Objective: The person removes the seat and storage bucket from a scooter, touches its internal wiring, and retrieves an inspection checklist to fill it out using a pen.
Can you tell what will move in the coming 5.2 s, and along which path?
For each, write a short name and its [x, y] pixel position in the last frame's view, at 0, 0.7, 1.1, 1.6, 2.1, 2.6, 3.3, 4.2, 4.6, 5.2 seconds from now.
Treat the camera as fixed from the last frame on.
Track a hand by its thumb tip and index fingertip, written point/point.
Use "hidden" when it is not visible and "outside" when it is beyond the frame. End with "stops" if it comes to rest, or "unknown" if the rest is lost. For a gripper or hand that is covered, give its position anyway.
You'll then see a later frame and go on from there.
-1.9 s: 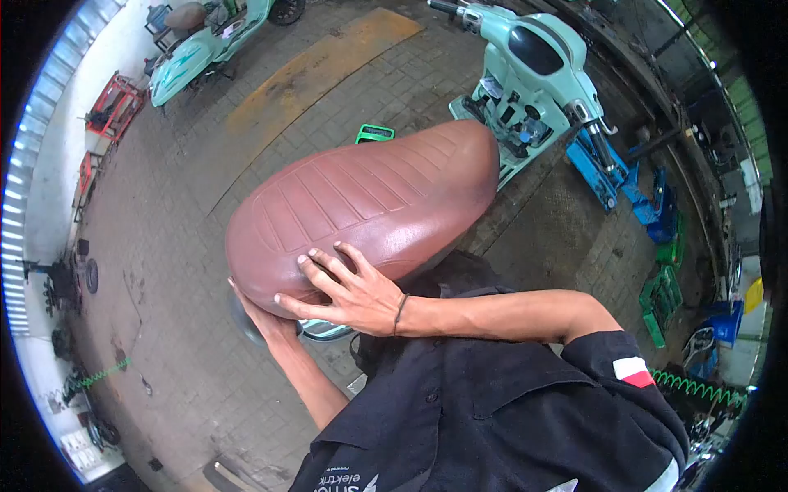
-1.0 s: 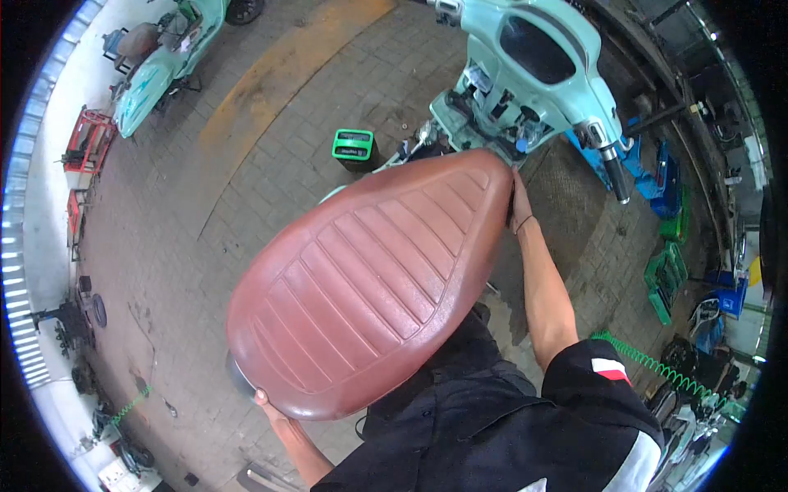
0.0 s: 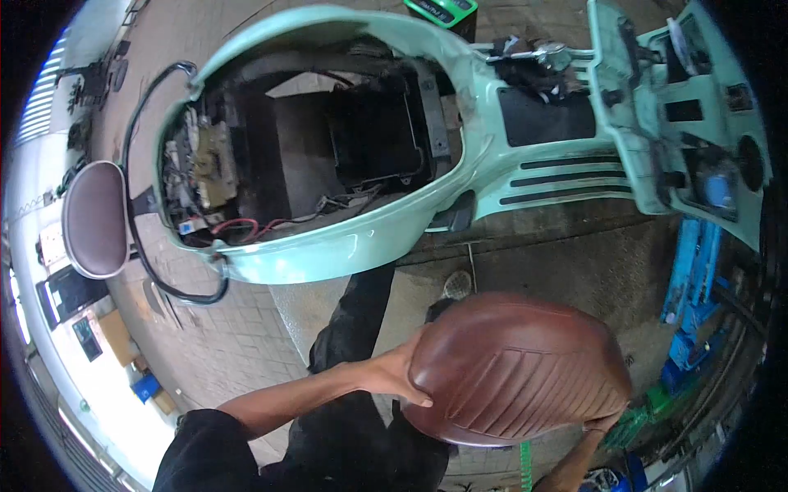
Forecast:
brown scooter seat: [517, 371] [546, 272] [549, 265] [513, 190] hidden hidden hidden hidden hidden hidden
black plastic storage bucket: [376, 133] [376, 133] [376, 133] [376, 133] [376, 130] [377, 133] [383, 133] [382, 101] [370, 96] [352, 65]
left hand: [430, 406]/[439, 326] [483, 300]/[484, 263] [496, 303]/[484, 262] [449, 325]/[440, 283] [379, 333]/[374, 304] [387, 326]/[388, 305] [388, 330]/[391, 316] [383, 327]/[382, 307] [380, 328]/[383, 318] [308, 348]/[325, 325]
right hand: [626, 398]/[615, 384] [638, 286]/[630, 283] [564, 301]/[587, 299] [531, 214]/[562, 197] [391, 110]/[406, 88] [404, 109]/[416, 73] [401, 113]/[421, 111] [429, 86]/[450, 91] [404, 82]/[428, 89] [351, 4]/[372, 3]

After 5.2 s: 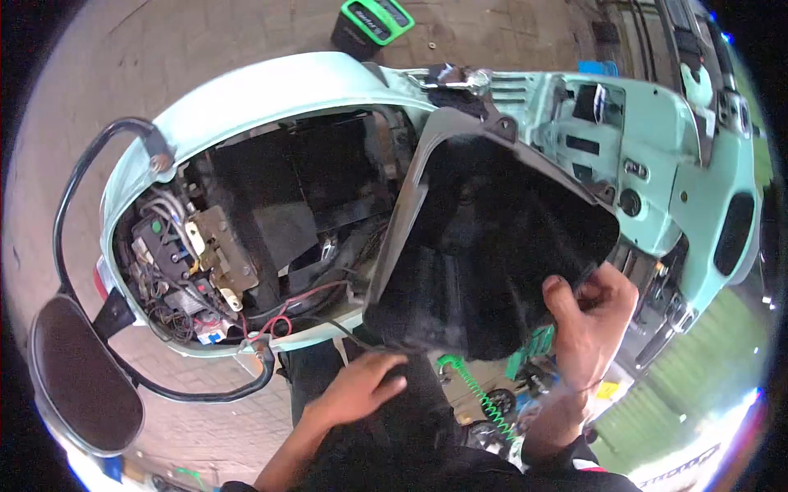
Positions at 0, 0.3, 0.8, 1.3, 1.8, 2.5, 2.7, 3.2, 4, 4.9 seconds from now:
black plastic storage bucket: [490, 240] [510, 229] [506, 227] [455, 219] [471, 219] [434, 217] [434, 215] [408, 218] [260, 240] [368, 209]
left hand: [398, 375]/[391, 355] [376, 304]/[358, 242] [411, 232]/[405, 204] [360, 223]/[360, 201] [366, 231]/[371, 204] [335, 218]/[341, 201] [336, 218]/[342, 200] [302, 238]/[295, 213] [172, 288]/[159, 269] [324, 242]/[320, 249]
right hand: [555, 277]/[556, 271] [553, 270]/[558, 273] [552, 248]/[566, 276] [509, 233]/[512, 212] [513, 224]/[507, 206] [508, 235]/[517, 212] [507, 233]/[512, 210] [500, 272]/[523, 236] [429, 316]/[434, 294] [456, 285]/[453, 274]

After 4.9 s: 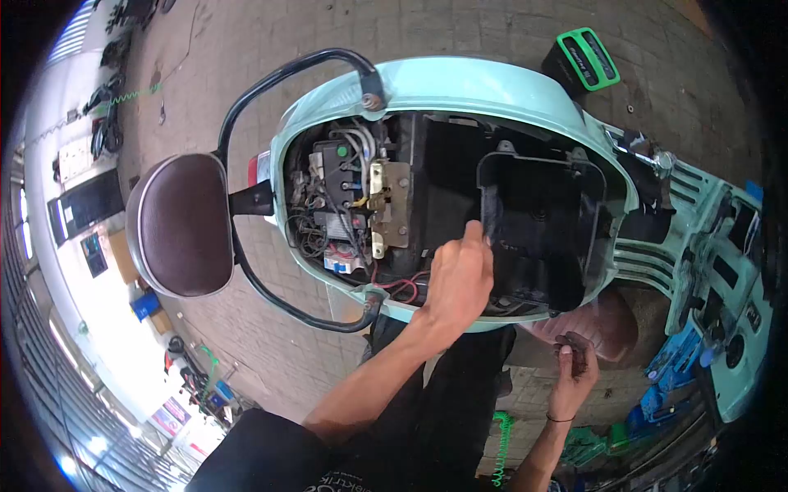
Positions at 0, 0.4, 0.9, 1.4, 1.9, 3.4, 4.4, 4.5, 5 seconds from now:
black plastic storage bucket: [539, 231] [538, 210] [530, 217] [527, 207] stops
looped red cable: [400, 289] [400, 289] [400, 289] [393, 280] [397, 285] [440, 301] [430, 303] stops
left hand: [485, 242]/[479, 246] [482, 251]/[482, 234] [484, 282]/[490, 250] [304, 290]/[307, 284] [305, 265]/[305, 254] [300, 269]/[302, 262] [316, 264]/[311, 254] [318, 269]/[313, 261] [314, 266]/[308, 256]
right hand: [567, 344]/[569, 335] [561, 326]/[561, 317] [501, 292]/[504, 282] [380, 289]/[387, 281] [373, 309]/[379, 287] [472, 264]/[461, 260] [453, 283]/[444, 258] stops

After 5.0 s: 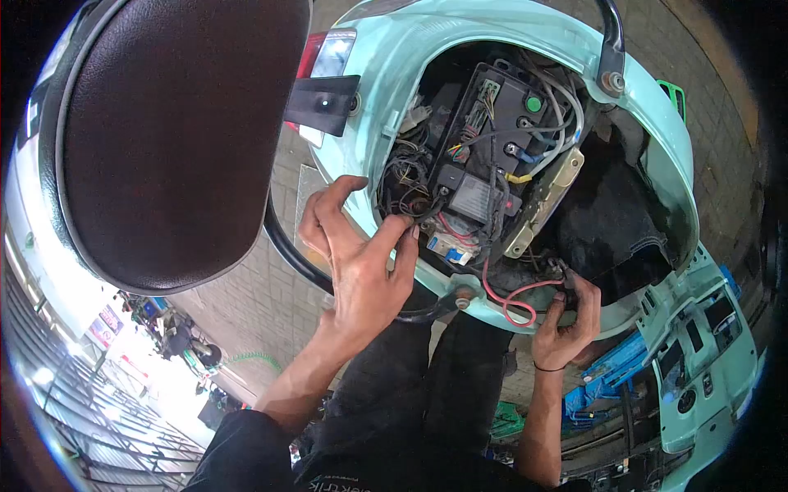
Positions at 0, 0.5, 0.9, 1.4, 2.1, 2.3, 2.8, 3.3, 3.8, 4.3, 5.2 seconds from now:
thin black wire bundle: [409, 203] [416, 202] [413, 204] [404, 207] [418, 214] [419, 213] [414, 226] [394, 249] [393, 238] [388, 243] [408, 248]
left hand: [404, 239]/[403, 224] [400, 197]/[393, 174] [374, 233]/[377, 218] [405, 246]/[411, 219] [400, 237]/[412, 219] [403, 230]/[411, 216] [399, 233]/[404, 224] [377, 284]/[376, 262] [396, 277]/[393, 249] [384, 271]/[377, 268] [367, 262]/[389, 230]
right hand: [565, 297]/[570, 272] [567, 299]/[572, 274] [566, 301]/[571, 277] [474, 286]/[483, 240] [411, 295]/[452, 216] [406, 288]/[447, 211] [430, 260]/[433, 237] [416, 295]/[416, 273] [412, 275]/[413, 254] [405, 280]/[403, 263] [431, 292]/[436, 276]

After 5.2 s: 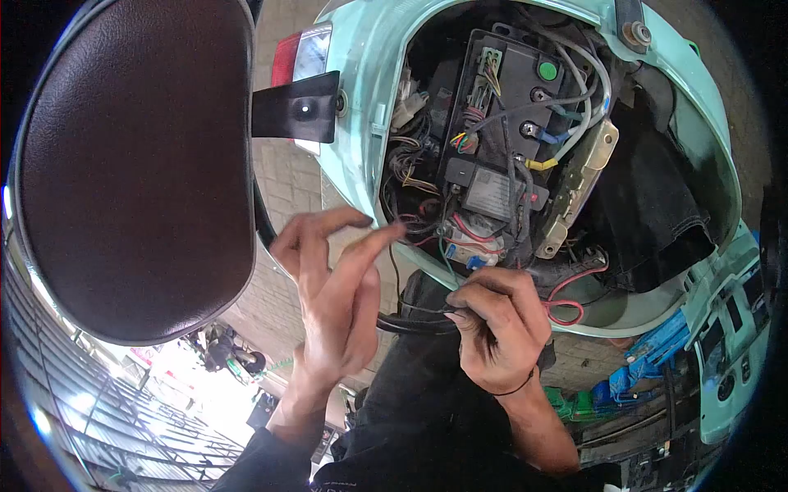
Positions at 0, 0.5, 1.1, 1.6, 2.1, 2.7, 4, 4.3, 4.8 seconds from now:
thin black wire bundle: [421, 261] [428, 243] [416, 199] [414, 207] [413, 188] [401, 201] [414, 208] stops
left hand: [377, 280]/[397, 242] [386, 253]/[401, 220] [427, 200]/[394, 185] [390, 233]/[387, 198] [397, 186]/[381, 176] [409, 256]/[397, 232] [476, 265]/[481, 245] [478, 268]/[480, 246] [499, 277]/[490, 249]
right hand: [453, 307]/[455, 292] [464, 296]/[482, 280] [463, 267]/[457, 239] [452, 267]/[444, 234] [433, 237]/[424, 206] [444, 250]/[440, 234] [508, 302]/[535, 248] [506, 308]/[524, 257] [505, 288]/[521, 256]

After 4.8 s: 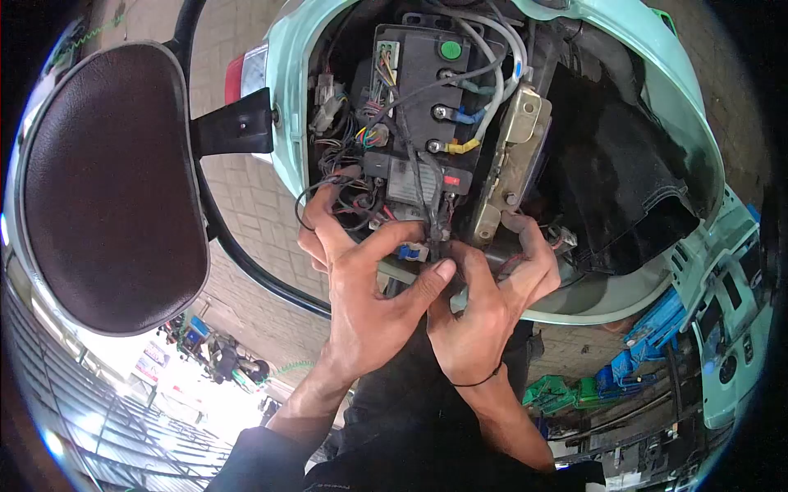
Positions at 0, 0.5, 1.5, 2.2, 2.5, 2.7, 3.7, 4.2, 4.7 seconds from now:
left hand: [434, 266]/[421, 238] [375, 272]/[380, 247] [422, 266]/[396, 269] outside/[456, 455] [281, 392]/[268, 376] [332, 380]/[330, 370] [294, 363]/[303, 357] unknown
right hand: [448, 278]/[457, 244] [461, 291]/[457, 240] [483, 388]/[478, 385] outside/[443, 468] outside [377, 467]/[391, 456] [154, 362]/[158, 363] unknown

